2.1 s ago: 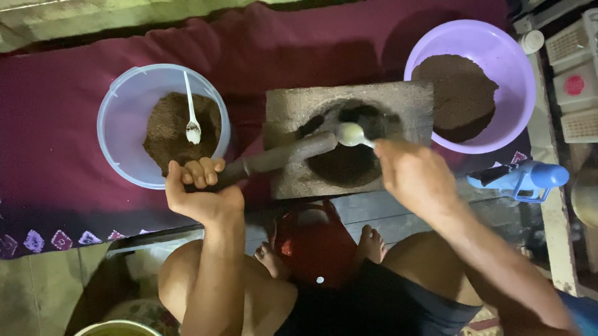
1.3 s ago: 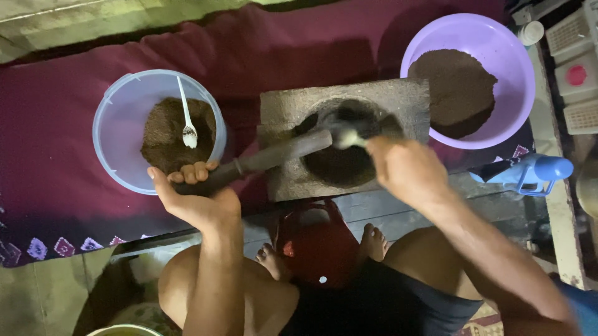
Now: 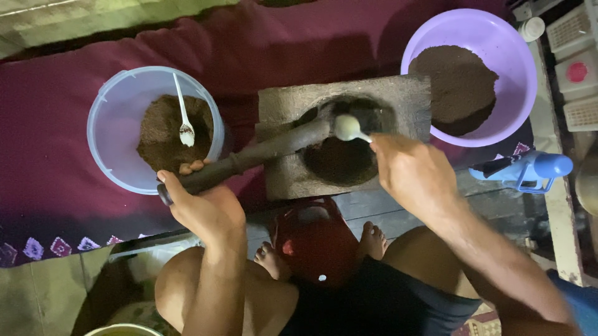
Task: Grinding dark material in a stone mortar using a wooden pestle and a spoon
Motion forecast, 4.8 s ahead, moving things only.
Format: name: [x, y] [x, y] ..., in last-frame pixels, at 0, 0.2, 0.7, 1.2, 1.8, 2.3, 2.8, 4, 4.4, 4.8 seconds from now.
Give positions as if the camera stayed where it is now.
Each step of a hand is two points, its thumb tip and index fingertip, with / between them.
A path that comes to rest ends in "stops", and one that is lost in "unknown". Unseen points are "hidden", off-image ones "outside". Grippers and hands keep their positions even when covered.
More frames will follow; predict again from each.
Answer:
metal spoon: [367, 138] [362, 140] [368, 138] [362, 148] [360, 126] [356, 125] [360, 125] [363, 123] [364, 112] [365, 134]
left hand: [160, 168]/[178, 177] [159, 167]/[180, 178] [159, 170]/[183, 177] [159, 169]/[179, 174] [172, 170]/[177, 175] [166, 175]/[178, 176] [171, 172]/[177, 175] [168, 176]/[180, 179] stops
right hand: [381, 143]/[376, 156] [372, 154]/[372, 160] [382, 147]/[379, 157] [375, 154]/[375, 161] [380, 135]/[373, 130] [375, 138]/[370, 130] [377, 136]/[372, 135] [377, 143]/[374, 136] [382, 133]/[378, 127] [386, 145]/[387, 152]

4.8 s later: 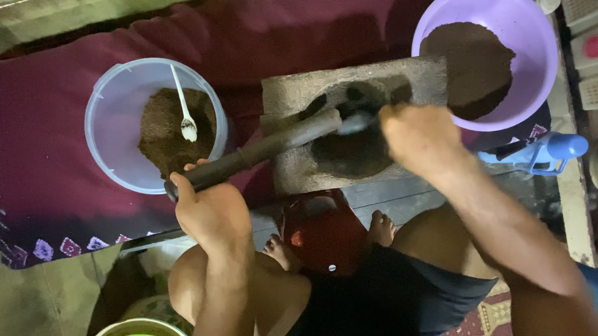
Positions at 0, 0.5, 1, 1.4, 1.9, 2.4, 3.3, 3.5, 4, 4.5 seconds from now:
metal spoon: [372, 119] [367, 139] [371, 110] [371, 112] [375, 87] [367, 112] [369, 102] [375, 90] [360, 115] [367, 116]
right hand: [395, 130]/[396, 138] [389, 149]/[387, 144] [390, 118]/[387, 117] [393, 119]/[394, 124] [393, 106]/[392, 117] [381, 126]/[381, 121] [394, 117]/[386, 108] [396, 112]/[390, 101] [381, 127]/[375, 124] [392, 124]/[392, 127]

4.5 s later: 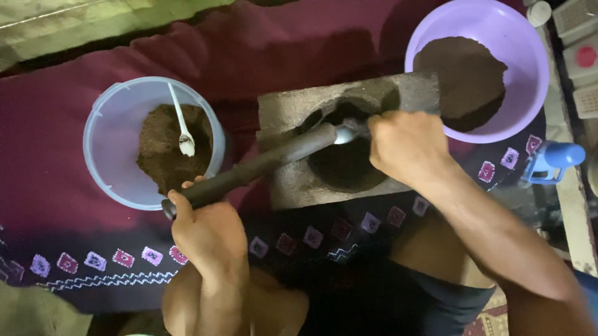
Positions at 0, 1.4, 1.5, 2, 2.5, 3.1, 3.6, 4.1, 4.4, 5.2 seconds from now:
metal spoon: [362, 130] [348, 140] [346, 137] [366, 112] [365, 119] [365, 129] [366, 113] [355, 126] [358, 112] [363, 108]
right hand: [386, 138]/[387, 140] [363, 144]/[363, 145] [355, 146]/[361, 146] [389, 125]/[385, 123] [388, 123]/[383, 119] [381, 129]/[395, 134] [389, 123]/[386, 113] [371, 128]/[375, 129] [381, 120]/[372, 103] [390, 124]/[382, 107]

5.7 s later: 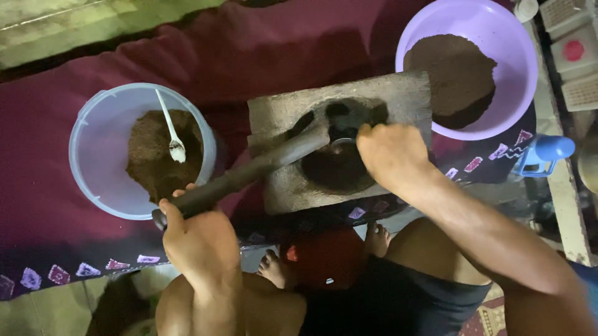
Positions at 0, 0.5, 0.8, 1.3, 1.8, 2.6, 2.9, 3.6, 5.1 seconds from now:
dark wooden pestle: [242, 175] [241, 175] [242, 175] [242, 178] [242, 176] [245, 179] [263, 182] [337, 167] [333, 163]
metal spoon: [352, 140] [356, 120] [340, 131] [363, 145] [360, 111] [371, 146] [395, 120] [401, 43] [364, 33]
left hand: [163, 205]/[169, 198] [161, 205]/[174, 197] [163, 203]/[167, 197] [163, 206]/[168, 200] [164, 205]/[173, 194] [149, 201]/[163, 200] [161, 181]/[196, 203] [344, 136]/[339, 158] [352, 140]/[330, 172]
right hand: [383, 143]/[378, 148] [363, 120]/[374, 117] [364, 137]/[357, 133] [386, 146]/[392, 157] [389, 126]/[382, 118] [391, 145]/[394, 147] [420, 122]/[425, 128] [426, 68]/[412, 83] [381, 54]/[379, 67]

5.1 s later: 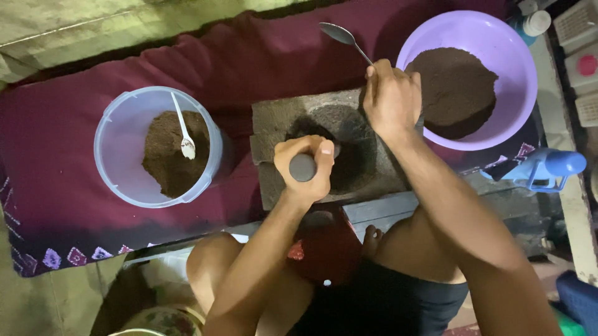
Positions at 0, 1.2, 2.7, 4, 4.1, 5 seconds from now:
dark wooden pestle: [315, 161] [310, 179] [315, 175] [302, 170] [307, 161] [316, 166]
left hand: [330, 141]/[313, 169] [296, 188]/[286, 214] [318, 166]/[308, 198] [299, 184]/[297, 204] [315, 152]/[311, 182] [324, 156]/[318, 184]

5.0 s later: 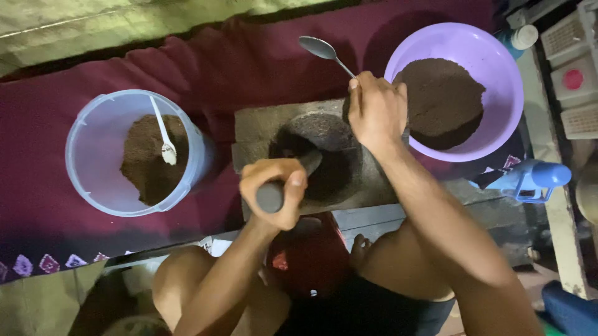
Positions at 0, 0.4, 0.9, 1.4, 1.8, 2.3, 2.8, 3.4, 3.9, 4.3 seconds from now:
dark wooden pestle: [292, 177] [310, 174] [301, 178] [291, 194] [284, 187] [291, 185] [292, 181] [295, 189] [304, 182] [284, 180]
left hand: [301, 168]/[295, 196] [330, 171]/[312, 199] [316, 153]/[305, 185] [320, 195]/[292, 209] [284, 195]/[281, 211] [291, 177]/[283, 199] [308, 171]/[300, 188] [317, 188]/[294, 206] [332, 182]/[300, 198] [301, 185]/[293, 200]

